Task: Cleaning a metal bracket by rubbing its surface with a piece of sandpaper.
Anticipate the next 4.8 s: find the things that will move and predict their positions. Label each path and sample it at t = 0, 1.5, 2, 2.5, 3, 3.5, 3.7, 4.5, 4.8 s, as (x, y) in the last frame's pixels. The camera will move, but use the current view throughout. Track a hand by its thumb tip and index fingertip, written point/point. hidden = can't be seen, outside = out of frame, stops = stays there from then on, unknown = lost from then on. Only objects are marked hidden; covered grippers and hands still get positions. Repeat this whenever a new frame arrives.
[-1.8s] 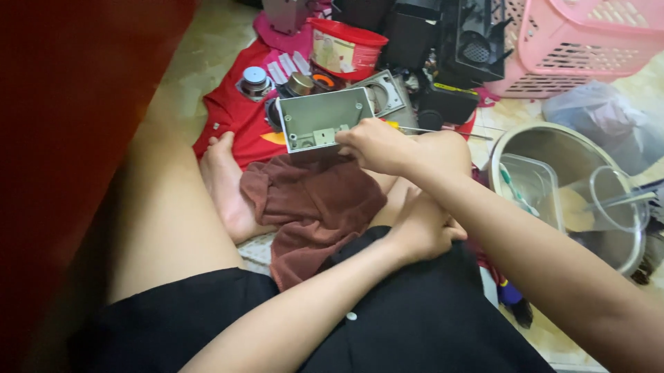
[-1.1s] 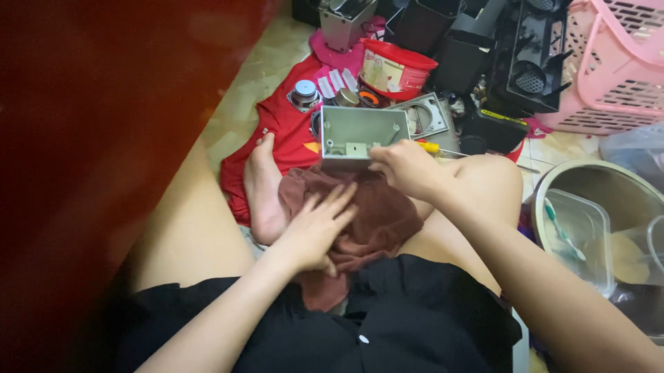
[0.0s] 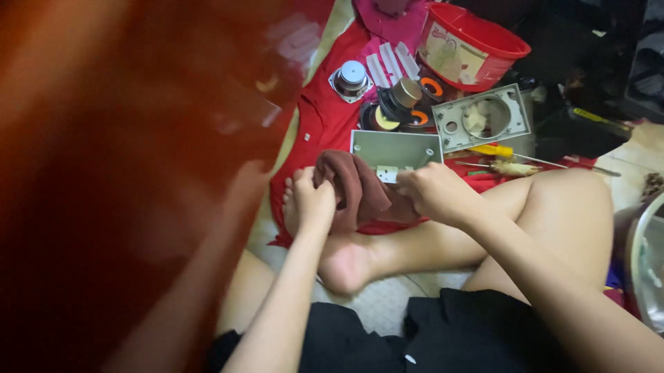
grey open box casing: (395, 157) (390, 153) (372, 189) (352, 225) (338, 265) (349, 290) (395, 281) stops
brown cloth: (355, 191) (345, 178) (302, 173) (277, 174) (279, 190) (297, 190) (317, 196) (341, 197) (350, 198)
left hand: (326, 176)/(325, 171) (323, 172)/(305, 159) (280, 170)/(290, 155) (287, 160)/(276, 155) (292, 192)/(280, 186) (274, 192)/(289, 181) (305, 192)/(314, 190) (323, 183)/(330, 168) (330, 183)/(331, 160)
right hand: (408, 193)/(409, 196) (394, 182)/(397, 179) (369, 197)/(385, 196) (362, 207)/(361, 205) (358, 230)/(353, 237) (371, 226)/(373, 242) (392, 240)/(394, 208) outside (532, 315)/(527, 326)

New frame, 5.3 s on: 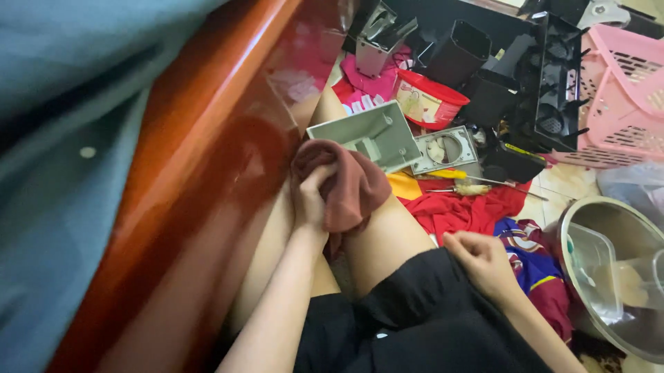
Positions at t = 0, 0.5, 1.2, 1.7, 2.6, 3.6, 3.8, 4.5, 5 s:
grey open box casing: (367, 138) (367, 138) (367, 138) (367, 138) (367, 138) (379, 172) (378, 159) (368, 155) (365, 158)
brown cloth: (345, 184) (368, 182) (333, 175) (323, 189) (321, 202) (329, 241) (414, 181) (379, 222) (420, 216)
left hand: (336, 159)/(334, 157) (356, 174)/(343, 160) (312, 170)/(314, 168) (318, 180)/(324, 179) (283, 161)/(299, 166) (292, 127)/(303, 160) (300, 129)/(299, 115) (284, 138)/(291, 121) (284, 132)/(295, 148)
right hand: (442, 239)/(446, 260) (444, 304)/(429, 310) (385, 219)/(371, 239) (429, 127)/(420, 166) (327, 227)/(338, 197) (344, 261)/(341, 239) (454, 177)/(455, 164) (405, 220)/(395, 203) (455, 177)/(455, 180)

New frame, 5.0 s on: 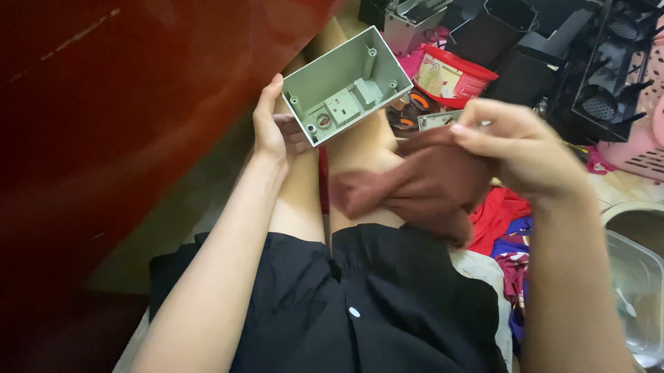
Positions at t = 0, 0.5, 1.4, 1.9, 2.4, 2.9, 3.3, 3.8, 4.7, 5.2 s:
grey open box casing: (345, 87) (353, 88) (370, 45) (378, 62) (399, 44) (344, 117) (363, 122) (361, 122) (359, 117) (362, 115)
brown cloth: (423, 184) (374, 219) (353, 164) (353, 159) (365, 165) (315, 171) stops
small yellowish sandpaper piece: hidden hidden hidden hidden hidden (340, 136) (349, 137) (358, 138) (363, 137) (354, 143)
left hand: (280, 74)/(300, 106) (283, 75)/(304, 96) (293, 31)/(337, 39) (321, 35)/(338, 52) (325, 6)/(348, 23) (298, 96)/(295, 101) (333, 119)/(319, 102) (323, 109)/(317, 98) (320, 103)/(316, 101) (319, 103)/(316, 103)
right hand: (463, 136)/(463, 139) (364, 176)/(364, 154) (371, 91)/(374, 88) (343, 232)/(367, 198) (316, 191)/(316, 170) (333, 181)/(342, 138) (328, 176)/(346, 132) (331, 178)/(352, 136) (339, 173)/(352, 139) (334, 172)/(348, 133)

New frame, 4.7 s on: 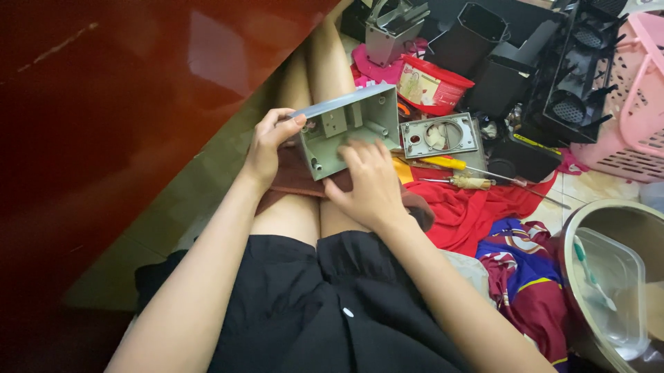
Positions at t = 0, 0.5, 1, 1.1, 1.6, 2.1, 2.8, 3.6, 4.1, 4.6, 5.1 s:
small yellowish sandpaper piece: (350, 148) (341, 154) (337, 156) (336, 157) (334, 156) (335, 159) (334, 155) (331, 165) stops
right hand: (327, 184)/(339, 151) (322, 183)/(335, 145) (327, 181)/(336, 142) (326, 180)/(336, 143) (324, 181)/(336, 145) (328, 179)/(336, 149) (329, 179)/(340, 146) (312, 186)/(327, 160) stops

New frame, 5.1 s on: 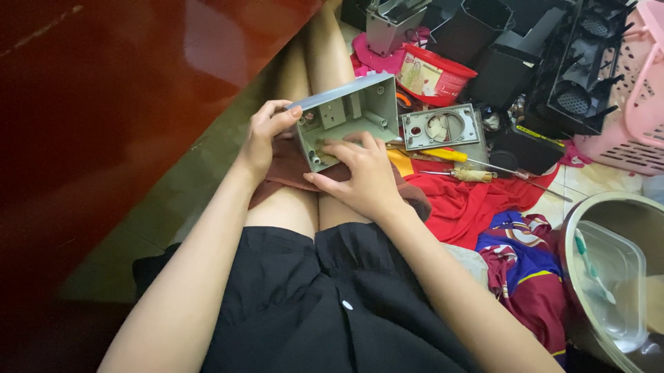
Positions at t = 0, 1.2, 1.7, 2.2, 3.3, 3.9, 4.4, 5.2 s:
grey open box casing: (344, 120) (347, 118) (347, 114) (348, 116) (349, 113) (363, 113) stops
small yellowish sandpaper piece: (327, 152) (330, 153) (338, 145) (336, 145) (335, 152) (338, 152) stops
left hand: (305, 109)/(301, 106) (305, 109)/(302, 107) (304, 106)/(304, 106) (305, 108)/(303, 107) (305, 106)/(304, 110) (343, 121)/(337, 93) (332, 113)/(330, 96) (331, 116)/(331, 98)
right hand: (309, 179)/(323, 152) (308, 177)/(324, 153) (312, 173)/(336, 146) (307, 174)/(333, 141) (315, 169)/(334, 122) (324, 171)/(338, 137) (321, 170)/(338, 143) (318, 172)/(351, 134)

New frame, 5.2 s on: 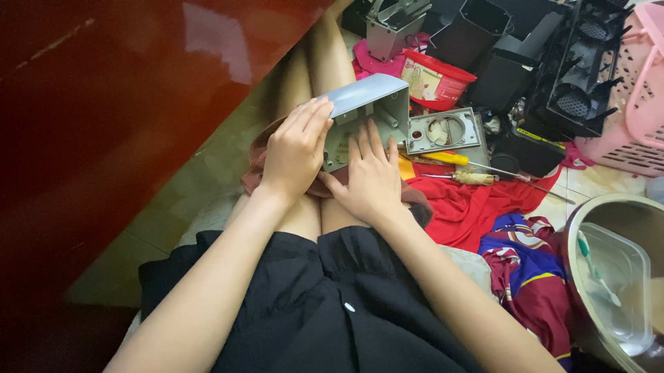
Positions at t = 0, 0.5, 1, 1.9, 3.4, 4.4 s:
grey open box casing: (362, 118) (361, 116) (362, 116) (360, 118) (349, 118) (352, 112)
small yellowish sandpaper piece: (342, 152) (342, 151) (345, 148) (342, 153) (365, 148) (388, 140)
left hand: (333, 121)/(333, 104) (334, 120)/(332, 102) (332, 118)/(332, 102) (328, 115)/(328, 100) (310, 110)/(312, 98) (335, 125)/(330, 87)
right hand: (319, 176)/(353, 138) (320, 175)/(346, 140) (321, 175)/(349, 139) (344, 145)/(349, 152) (383, 135)/(373, 156) (408, 125)/(392, 152)

